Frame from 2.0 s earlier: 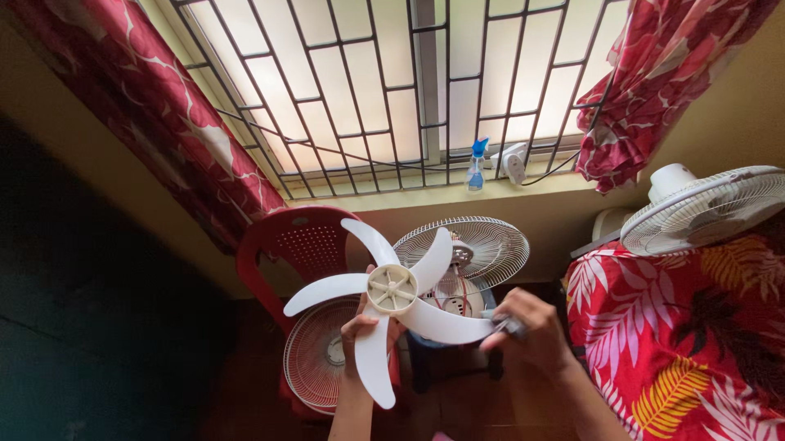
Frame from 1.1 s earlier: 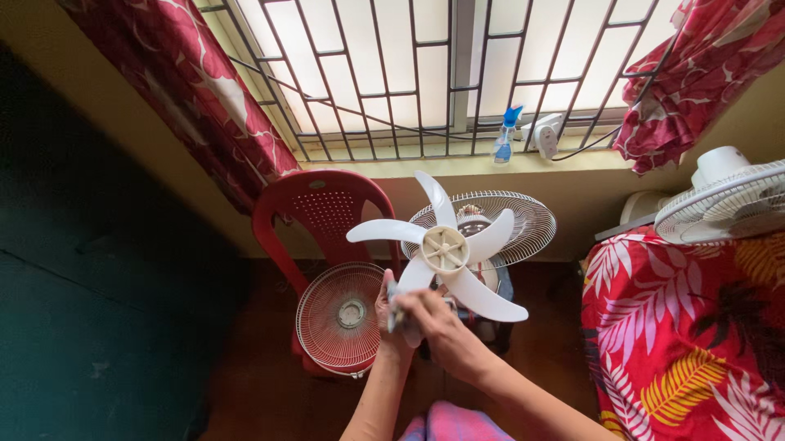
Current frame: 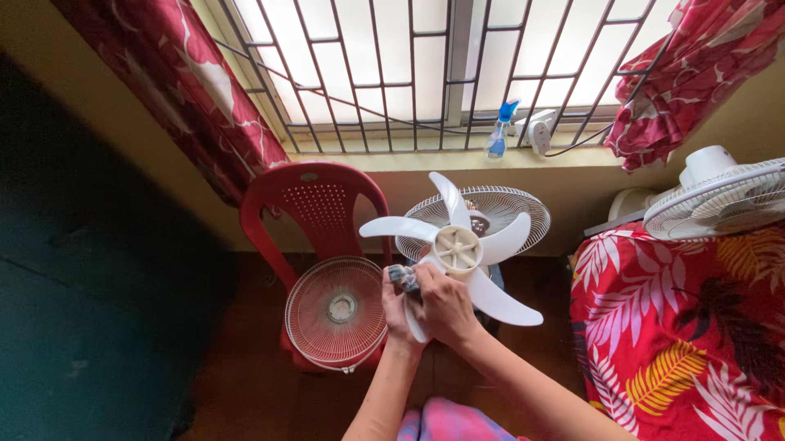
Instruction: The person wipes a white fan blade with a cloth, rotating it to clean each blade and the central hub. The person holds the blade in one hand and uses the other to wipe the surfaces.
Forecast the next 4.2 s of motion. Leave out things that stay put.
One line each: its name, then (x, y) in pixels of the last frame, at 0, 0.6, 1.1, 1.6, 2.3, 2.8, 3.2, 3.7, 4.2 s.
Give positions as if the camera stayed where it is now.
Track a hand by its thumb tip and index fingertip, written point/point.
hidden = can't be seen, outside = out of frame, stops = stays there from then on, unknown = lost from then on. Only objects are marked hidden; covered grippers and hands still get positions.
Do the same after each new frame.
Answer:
white five-blade fan propeller: (456, 249) (443, 236) (445, 235) (452, 239) (462, 242) (464, 246) (456, 247) (469, 223) (464, 225)
grey cleaning cloth: (404, 281) (410, 285) (413, 314) (420, 325) (417, 332) (409, 321) (412, 301) (481, 344) (436, 286)
left hand: (383, 272)/(417, 267) (390, 275)/(423, 257) (399, 274)/(435, 256) (404, 271)/(430, 240) (409, 281)/(434, 248) (412, 279)/(433, 254) (402, 287)/(426, 260) (442, 297)/(432, 229) (438, 294)/(442, 243)
right hand: (406, 301)/(414, 287) (413, 306)/(421, 292) (419, 330)/(421, 307) (428, 334)/(430, 316) (434, 334)/(430, 314) (424, 322)/(428, 308) (417, 319)/(429, 310) (481, 361)/(474, 331) (452, 298)/(444, 270)

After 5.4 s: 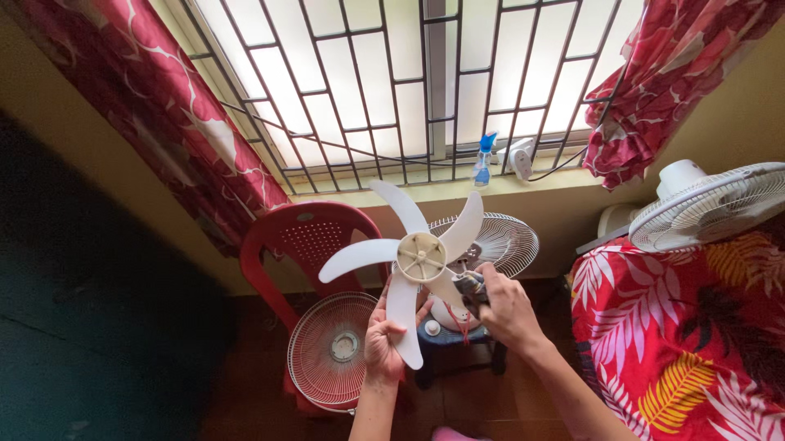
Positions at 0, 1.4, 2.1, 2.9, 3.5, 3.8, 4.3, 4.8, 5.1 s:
white five-blade fan propeller: (421, 257) (405, 294) (396, 286) (422, 259) (416, 253) (414, 250) (416, 251) stops
grey cleaning cloth: (470, 285) (437, 314) (478, 277) (420, 331) (416, 338) (418, 345) (416, 345) (414, 331) (413, 346)
left hand: (403, 328)/(399, 276) (423, 301)/(428, 296) (386, 291)/(403, 280) (407, 311)/(430, 286) (380, 292)/(420, 278) (377, 289)/(416, 272) (379, 288)/(422, 272) stops
right hand: (482, 296)/(479, 275) (441, 330)/(438, 303) (468, 284)/(481, 269) (428, 341)/(417, 315) (419, 357)/(413, 326) (418, 362)/(410, 332) (417, 359)/(412, 332) (417, 341)/(413, 317) (418, 357)/(411, 329)

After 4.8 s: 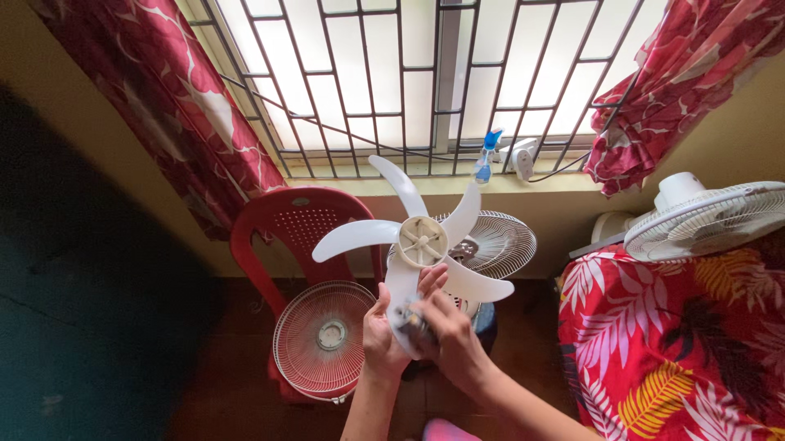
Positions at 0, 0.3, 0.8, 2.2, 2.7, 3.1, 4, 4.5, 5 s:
white five-blade fan propeller: (422, 241) (420, 238) (414, 240) (407, 232) (400, 238) (424, 250) (410, 247) (394, 233) (407, 244)
grey cleaning cloth: (411, 325) (409, 340) (405, 332) (428, 368) (440, 361) (418, 355) (396, 345) (379, 321) (383, 276)
left hand: (379, 280)/(426, 266) (378, 276)/(426, 263) (372, 277)/(419, 264) (390, 287)/(412, 261) (390, 288)/(409, 263) (383, 276)/(422, 274) (359, 291)/(412, 274) (350, 283)/(386, 263) (370, 289)/(392, 277)
right hand: (413, 334)/(410, 310) (414, 351)/(408, 322) (408, 343)/(407, 316) (423, 374)/(411, 357) (439, 364)/(426, 344) (428, 371)/(410, 337) (393, 354)/(385, 316) (390, 325)/(374, 301) (396, 286)/(384, 260)

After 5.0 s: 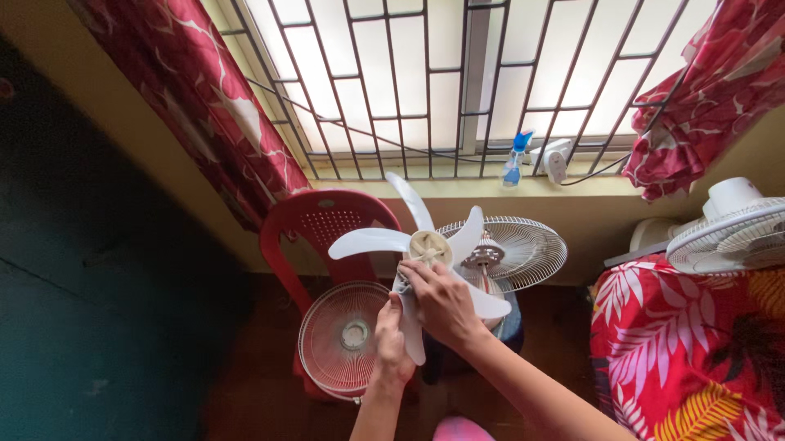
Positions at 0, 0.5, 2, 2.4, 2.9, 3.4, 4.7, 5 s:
white five-blade fan propeller: (429, 251) (397, 242) (378, 214) (386, 220) (394, 236) (434, 244) (417, 253) (423, 252)
grey cleaning cloth: (404, 283) (434, 292) (413, 355) (439, 328) (496, 283) (445, 332) (409, 341) (418, 316)
left hand: (391, 296)/(413, 284) (365, 289)/(384, 275) (355, 268)/(372, 251) (364, 276)/(378, 258) (358, 277)/(380, 266) (392, 294)/(420, 283) (381, 302)/(409, 289) (389, 304)/(408, 292)
right hand: (416, 294)/(405, 267) (434, 300)/(437, 277) (406, 334)/(404, 332) (440, 301)/(429, 296) (486, 280)/(490, 270) (433, 298)/(428, 309) (438, 352)/(414, 334) (435, 328)/(418, 311)

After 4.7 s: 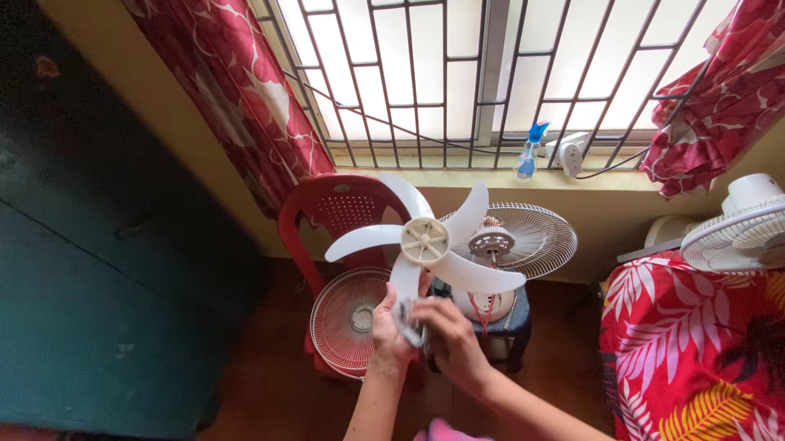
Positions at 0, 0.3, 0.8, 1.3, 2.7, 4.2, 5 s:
white five-blade fan propeller: (424, 240) (431, 240) (430, 233) (423, 237) (424, 231) (440, 232) (451, 235)
grey cleaning cloth: (411, 322) (422, 299) (429, 300) (430, 287) (409, 309) (417, 320) (420, 322)
left hand: (388, 287)/(415, 275) (395, 289)/(415, 279) (403, 279)/(413, 274) (406, 283)/(417, 279) (393, 273)/(420, 262) (383, 265)/(417, 250) (392, 262)/(429, 251)
right hand: (439, 335)/(416, 316) (437, 312)/(421, 294) (437, 300)/(428, 278) (434, 294)/(431, 276) (417, 329)/(404, 306) (428, 338)/(410, 317) (431, 350)/(415, 328)

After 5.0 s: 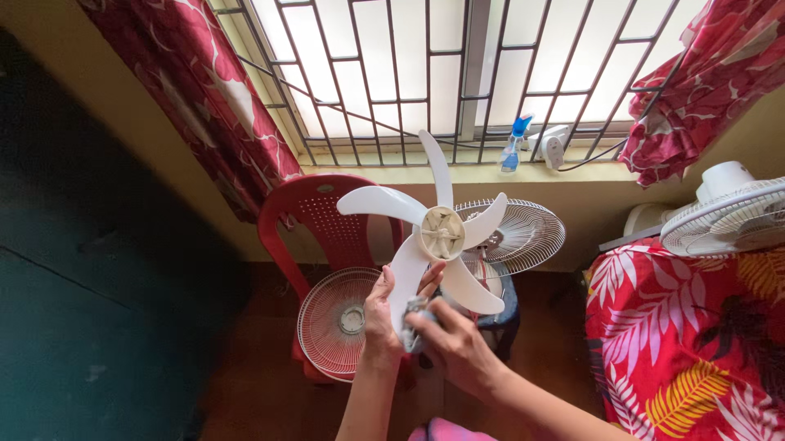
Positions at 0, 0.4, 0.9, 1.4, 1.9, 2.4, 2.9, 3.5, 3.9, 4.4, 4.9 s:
white five-blade fan propeller: (442, 233) (437, 232) (425, 230) (428, 228) (427, 225) (420, 223) (410, 223) (402, 211) (409, 217) (415, 206) (428, 223)
grey cleaning cloth: (415, 323) (414, 331) (415, 363) (419, 330) (413, 346) (416, 326) (409, 327) (406, 324) (407, 333) (434, 299) (396, 314)
left hand: (382, 263)/(419, 250) (379, 268)/(414, 252) (378, 265)/(400, 251) (382, 264)/(398, 256) (374, 263)/(401, 247) (375, 267)/(401, 251) (368, 267)/(391, 250) (371, 254)/(378, 243) (362, 261)/(388, 241) (375, 258)/(388, 244) (348, 282)/(399, 259)
right hand: (426, 351)/(410, 329) (425, 336)/(408, 318) (428, 368)/(410, 350) (418, 351)/(407, 327) (417, 358)/(405, 334) (415, 342)/(405, 319) (410, 340)/(400, 316) (415, 338)/(406, 308) (410, 354)/(398, 326) (429, 311)/(428, 288) (406, 311)/(393, 290)

